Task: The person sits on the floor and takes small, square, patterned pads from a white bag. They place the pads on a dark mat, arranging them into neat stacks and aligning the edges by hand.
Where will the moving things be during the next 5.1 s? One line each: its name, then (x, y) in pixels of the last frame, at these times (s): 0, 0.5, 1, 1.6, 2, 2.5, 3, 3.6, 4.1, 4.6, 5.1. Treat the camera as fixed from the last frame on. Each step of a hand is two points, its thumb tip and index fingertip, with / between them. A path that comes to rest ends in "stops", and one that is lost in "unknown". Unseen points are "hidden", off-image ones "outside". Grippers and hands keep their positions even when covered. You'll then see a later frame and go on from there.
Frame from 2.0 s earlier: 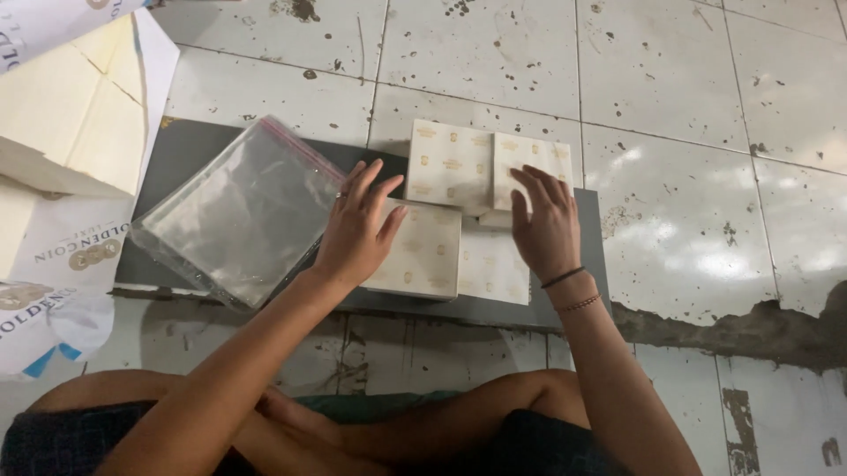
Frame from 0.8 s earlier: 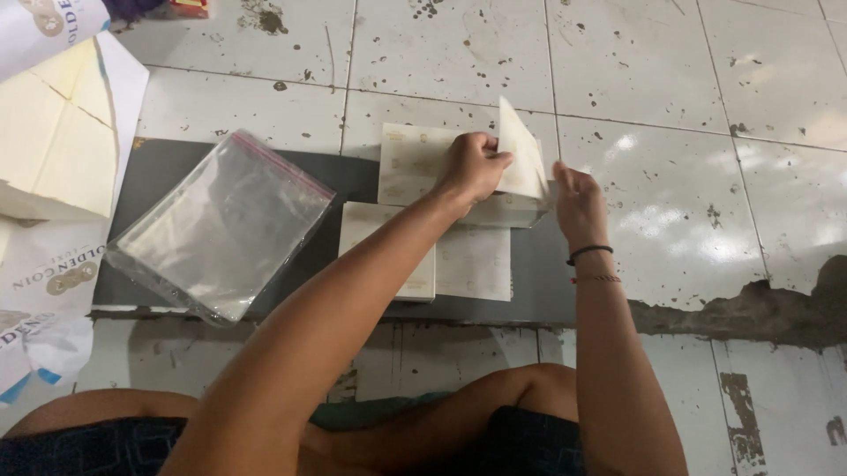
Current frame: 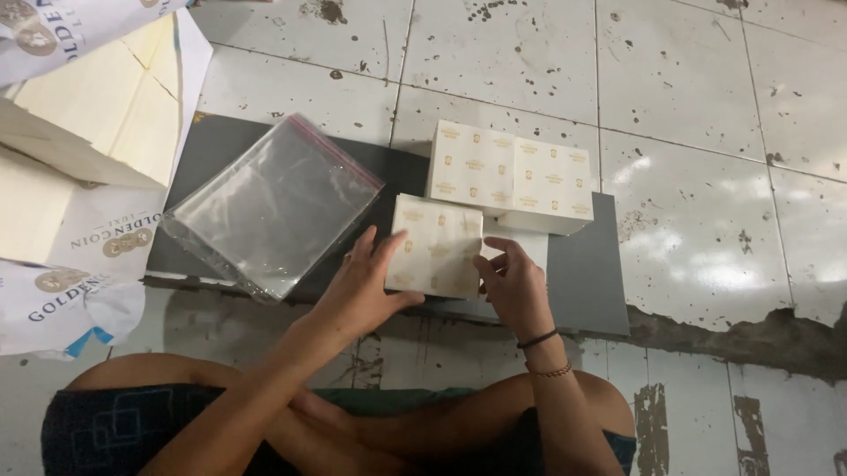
bunch of square patterned pads: (472, 165) (472, 165) (475, 164) (482, 161) (461, 192) (439, 245) (444, 246) stops
left hand: (414, 294)/(401, 223) (418, 292)/(416, 242) (444, 159)/(426, 140) (462, 153)/(444, 120) (426, 193)/(410, 172) (417, 307)/(415, 245) (442, 271)/(437, 215) (463, 242)/(464, 202) stops
right hand: (475, 260)/(487, 244) (478, 257)/(488, 241) (526, 182)/(528, 163) (521, 175)/(522, 163) (501, 203)/(508, 190) (474, 268)/(489, 243) (469, 275)/(472, 240) (538, 199)/(554, 180) (509, 186)/(561, 167) (554, 197)/(592, 195) (577, 193)/(602, 182)

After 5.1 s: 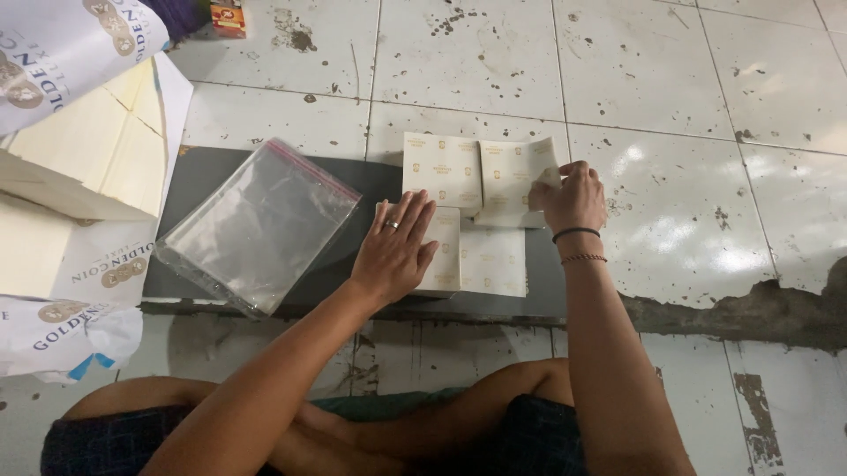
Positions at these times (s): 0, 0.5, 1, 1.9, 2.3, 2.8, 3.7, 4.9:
bunch of square patterned pads: (517, 176) (531, 145) (443, 169) (437, 167) (434, 161) (412, 247) (422, 246) (425, 252)
left hand: (436, 245)/(435, 205) (435, 244)/(432, 205) (412, 200)/(411, 167) (415, 204)/(413, 178) (413, 189)/(406, 162) (397, 277)/(383, 230) (438, 236)/(430, 198) (437, 237)/(431, 200)
right hand: (543, 186)/(566, 173) (566, 163)/(577, 158) (478, 176)/(491, 170) (476, 174)/(484, 165) (474, 174)/(481, 167) (446, 267)/(461, 253) (431, 286)/(444, 240) (484, 181)/(489, 181)

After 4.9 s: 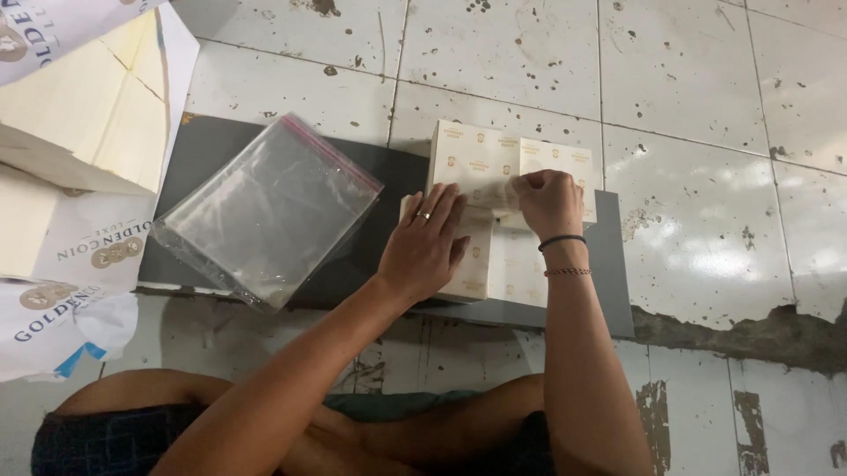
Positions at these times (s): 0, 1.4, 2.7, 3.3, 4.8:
bunch of square patterned pads: (476, 164) (445, 249) stops
left hand: (468, 241)/(464, 200) (435, 291)/(416, 233) (441, 258)/(444, 220) (484, 287)/(464, 212) (487, 285)/(469, 212)
right hand: (520, 182)/(523, 182) (484, 261)/(484, 258) (461, 240)/(461, 212) (466, 143)/(471, 131) (509, 226)/(521, 199)

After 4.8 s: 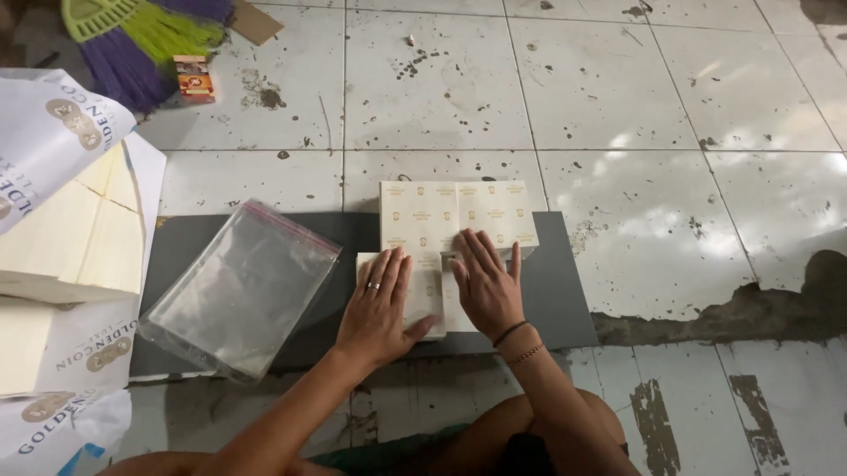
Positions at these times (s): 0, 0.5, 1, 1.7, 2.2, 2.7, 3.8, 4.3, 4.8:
bunch of square patterned pads: (496, 214) (496, 214) (496, 214) (489, 212) (491, 210) (488, 211) (555, 190) (569, 217) (555, 219)
left hand: (438, 321)/(409, 259) (459, 253)/(452, 211) (462, 232)/(464, 204) (467, 237)/(462, 204) (472, 250)/(465, 211) (473, 247)/(466, 210) (480, 249)/(467, 208) (510, 260)/(524, 229) (509, 249)/(523, 232)
right hand: (450, 264)/(457, 237) (486, 229)/(486, 210) (516, 206)/(524, 199) (516, 207)/(525, 204) (524, 204)/(525, 213) (517, 211)/(522, 221) (571, 186)/(567, 193) (578, 208)/(581, 216) (570, 217)/(580, 225)

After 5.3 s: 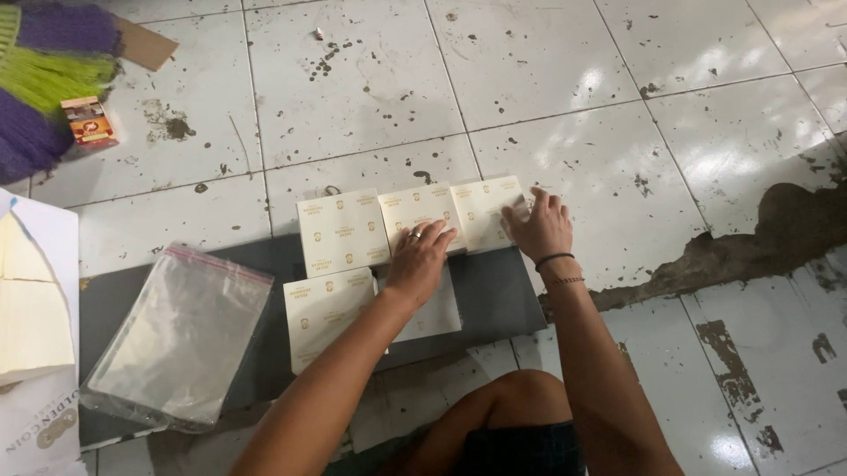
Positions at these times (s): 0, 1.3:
left hand: (441, 257)/(452, 234) (459, 260)/(447, 217)
right hand: (503, 212)/(531, 194) (526, 192)/(526, 187)

